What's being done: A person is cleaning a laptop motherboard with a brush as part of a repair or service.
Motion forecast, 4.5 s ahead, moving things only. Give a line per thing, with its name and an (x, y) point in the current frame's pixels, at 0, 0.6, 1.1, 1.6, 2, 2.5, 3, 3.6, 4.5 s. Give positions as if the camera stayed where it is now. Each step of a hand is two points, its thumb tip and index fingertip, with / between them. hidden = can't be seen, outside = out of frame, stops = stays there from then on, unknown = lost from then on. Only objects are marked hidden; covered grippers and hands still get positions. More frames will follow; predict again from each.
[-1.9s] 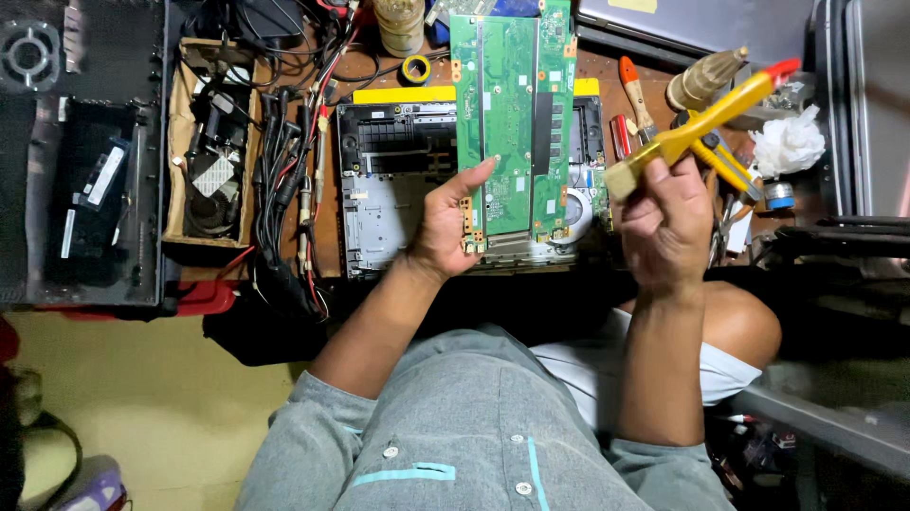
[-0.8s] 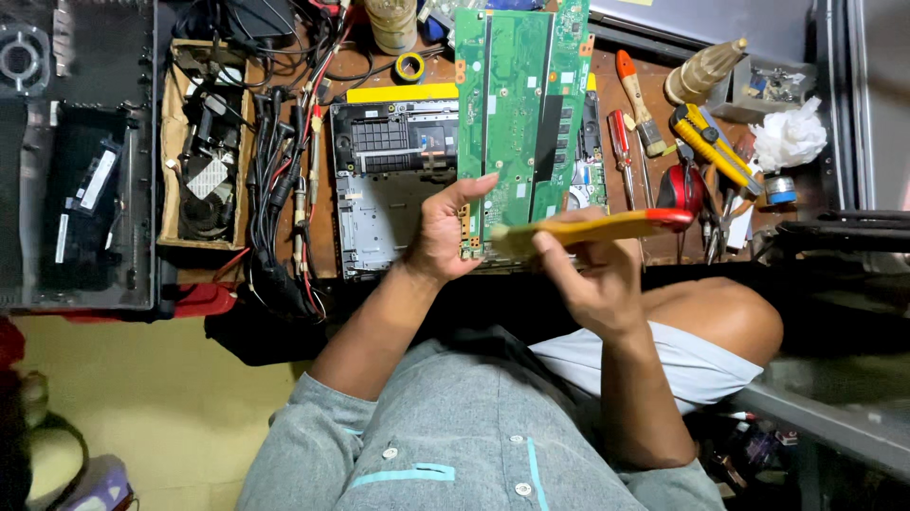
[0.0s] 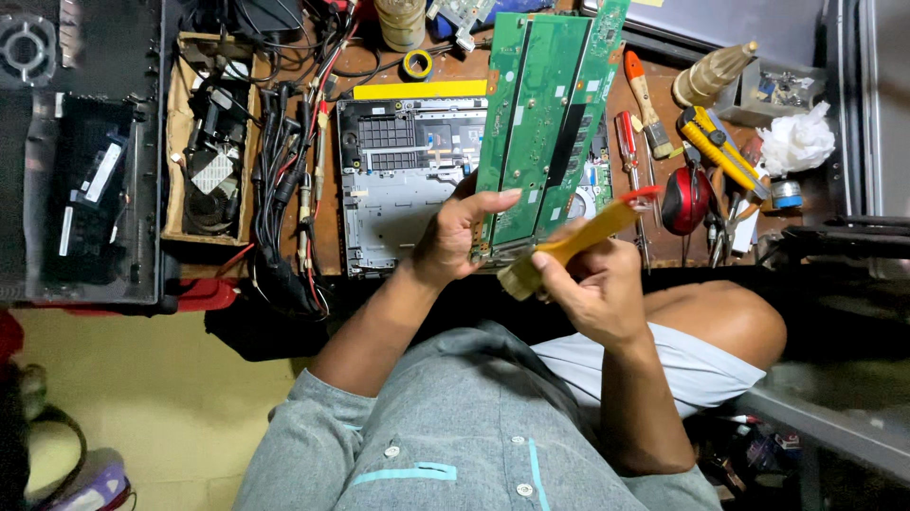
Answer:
green laptop motherboard: (542, 125) (538, 118) (537, 114) (525, 123) (521, 123) (514, 120) (500, 133) (499, 154) (491, 164)
yellow brush with red tip: (580, 243) (582, 254) (622, 251) (608, 243) (637, 243) (617, 249) (603, 260) (674, 238) (715, 226)
left hand: (523, 214)/(532, 196) (525, 202)/(535, 180) (498, 197)/(521, 191) (504, 190)/(520, 188) (498, 191)/(510, 186) (488, 201)/(499, 191) (479, 203)/(489, 189) (449, 200)/(470, 187) (446, 219)/(459, 203)
right hand: (540, 253)/(545, 247) (541, 260)/(550, 248) (555, 246)/(562, 237) (552, 250)/(561, 244) (569, 242)/(568, 236) (576, 231)/(584, 222) (558, 272)/(561, 272) (625, 244)/(617, 241) (672, 203)/(658, 206)

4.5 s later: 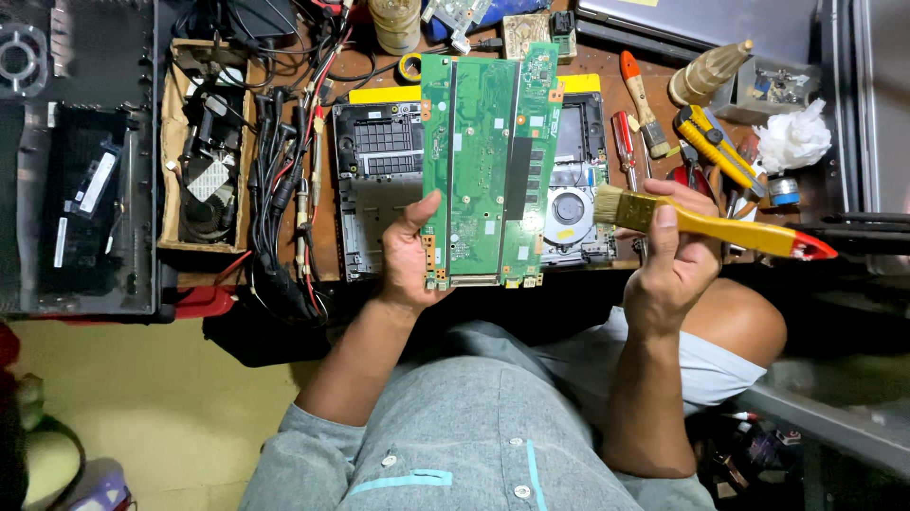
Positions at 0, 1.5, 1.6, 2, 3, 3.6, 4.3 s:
green laptop motherboard: (485, 168) (523, 182) (521, 180) (509, 164) (509, 159) (502, 163) (497, 165)
yellow brush with red tip: (708, 226) (632, 149) (630, 148) (619, 159) stops
left hand: (440, 223)/(454, 207) (471, 202)/(504, 195) (472, 199)/(507, 193) (471, 194)/(517, 169) (461, 201)/(473, 184) stops
right hand: (665, 203)/(652, 207) (626, 170)/(651, 161) (627, 171)/(651, 159) (515, 261)/(525, 207) (614, 203)/(600, 183) (598, 216)/(588, 199) (598, 216)/(587, 207)

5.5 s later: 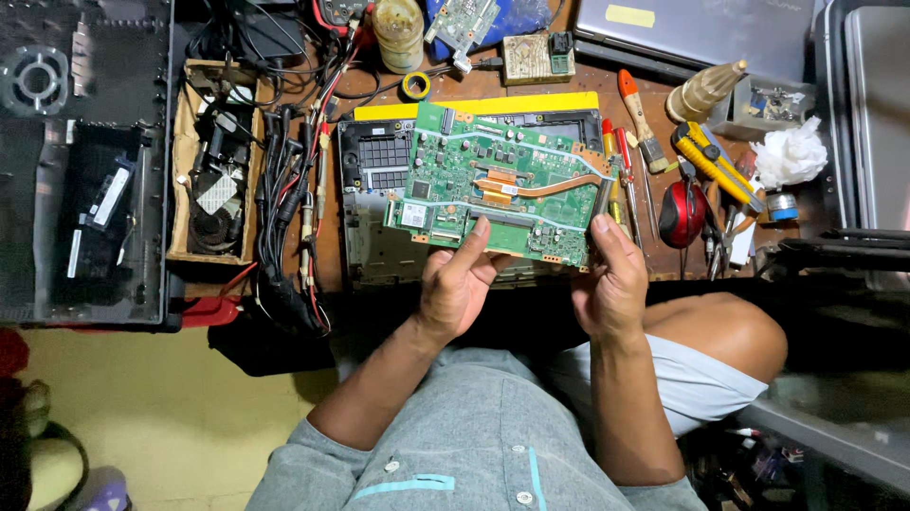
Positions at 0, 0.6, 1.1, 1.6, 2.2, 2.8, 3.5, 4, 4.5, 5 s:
green laptop motherboard: (500, 187) (503, 189) (504, 192) (504, 193) (510, 195) (539, 243) (546, 200) (520, 172) (371, 64) (341, 24)
wooden brush with orange tip: (640, 121) (640, 121) (640, 121) (640, 121) (640, 121) (640, 121) (638, 104) (655, 63) outside outside
left hand: (485, 234)/(496, 228) (493, 234)/(506, 237) (494, 236)/(511, 250) (495, 233)/(513, 252) (479, 255)/(500, 251) (440, 231)/(525, 242) (531, 210)/(522, 221) (522, 154)/(480, 190) (391, 68)/(389, 87) (367, 30)/(374, 28)
right hand: (593, 222)/(587, 209) (598, 224)/(594, 215) (597, 220)/(594, 211) (598, 215)/(589, 212) (604, 214)/(597, 208) (609, 153)/(598, 155) (651, 136)/(654, 133) (644, 112)/(657, 98) outside outside

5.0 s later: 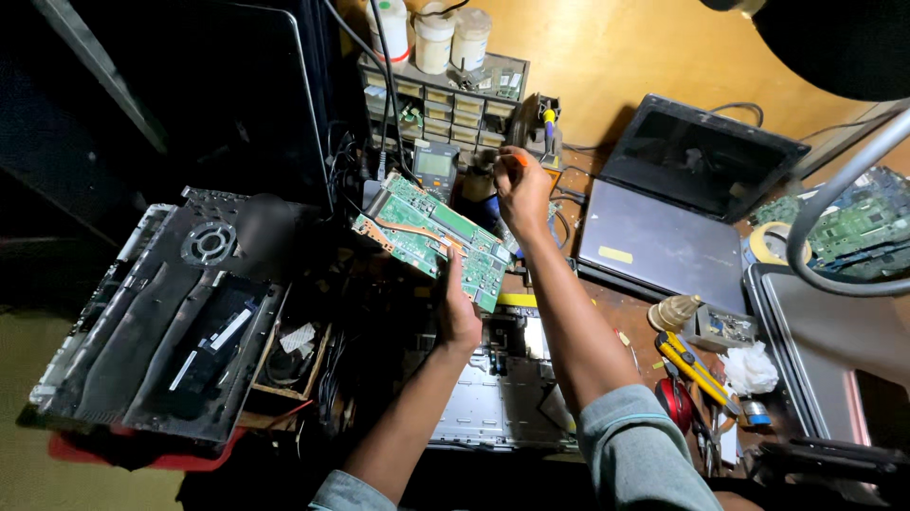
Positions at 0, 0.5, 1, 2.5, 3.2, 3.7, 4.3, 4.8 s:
green laptop motherboard: (435, 241) (442, 256) (451, 267) (448, 266) (452, 262) (452, 264) (449, 276) (484, 325)
wooden brush with orange tip: (512, 160) (511, 158) (509, 160) (506, 170) (512, 169) (511, 168) (531, 154) (602, 307)
left hand: (456, 249)/(452, 245) (454, 272)/(452, 266) (457, 277)/(449, 279) (463, 282)/(461, 278) (472, 273)/(470, 270) (472, 275)/(472, 273) (461, 289)/(463, 286) (485, 321)/(480, 324)
right hand: (495, 162)/(497, 151) (495, 162)/(496, 151) (497, 162)/(497, 152) (498, 171)/(500, 155) (501, 171)/(502, 160) (501, 168)/(503, 157) (521, 150)/(528, 141) (587, 300)/(592, 292)

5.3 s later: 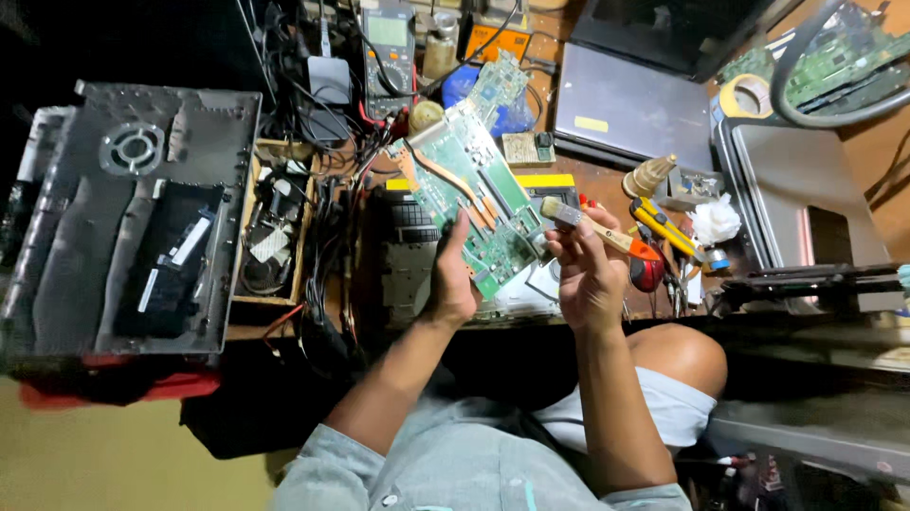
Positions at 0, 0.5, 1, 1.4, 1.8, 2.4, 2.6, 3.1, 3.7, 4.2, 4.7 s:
green laptop motherboard: (469, 196) (491, 228) (485, 229) (479, 235) (482, 230) stops
wooden brush with orange tip: (600, 230) (628, 293) (586, 295) (568, 293) (549, 299) (560, 290) (556, 292) (556, 287) (566, 281) (541, 303) (561, 283)
left hand: (458, 205)/(454, 212) (478, 242)/(472, 232) (472, 240)/(465, 232) (466, 246)/(458, 243) (478, 240)/(466, 241) (481, 234)/(469, 234) (491, 232)/(482, 231) (497, 233)/(476, 231) (470, 244)/(462, 243) (468, 243)/(460, 243) (480, 233)/(466, 235)
right hand: (585, 224)/(591, 213) (589, 283)/(599, 262) (557, 279)/(570, 262) (540, 278)/(552, 264) (523, 283)/(530, 270) (533, 274)/(539, 262) (530, 276)/(535, 264) (530, 272)/(536, 260) (538, 268)/(539, 255) (519, 282)/(524, 270) (530, 270)/(532, 259)

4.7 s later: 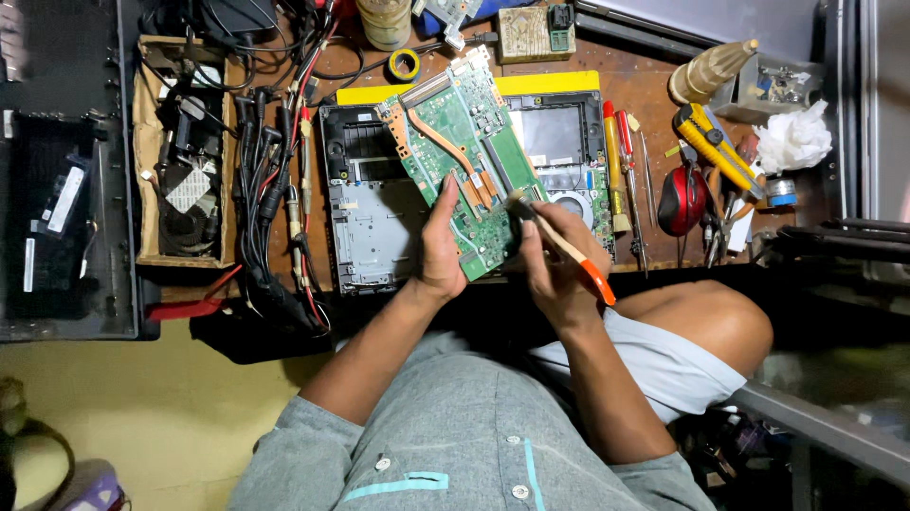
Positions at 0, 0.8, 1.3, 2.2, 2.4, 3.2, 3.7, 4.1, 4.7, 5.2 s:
wooden brush with orange tip: (563, 247) (560, 251) (585, 236) (585, 246) (565, 264) (565, 272) (559, 272) (558, 266) (551, 254) (534, 265)
left hand: (459, 175)/(450, 166) (481, 180)/(477, 192) unknown
right hand: (524, 227)/(527, 213) (535, 222)/(541, 206) (549, 220)/(552, 204) (546, 230)/(549, 215) (530, 243)/(533, 228) (529, 254)/(530, 239) (529, 247)/(531, 231) (525, 243)/(524, 225) (515, 235)/(516, 217) (509, 238)/(509, 221)

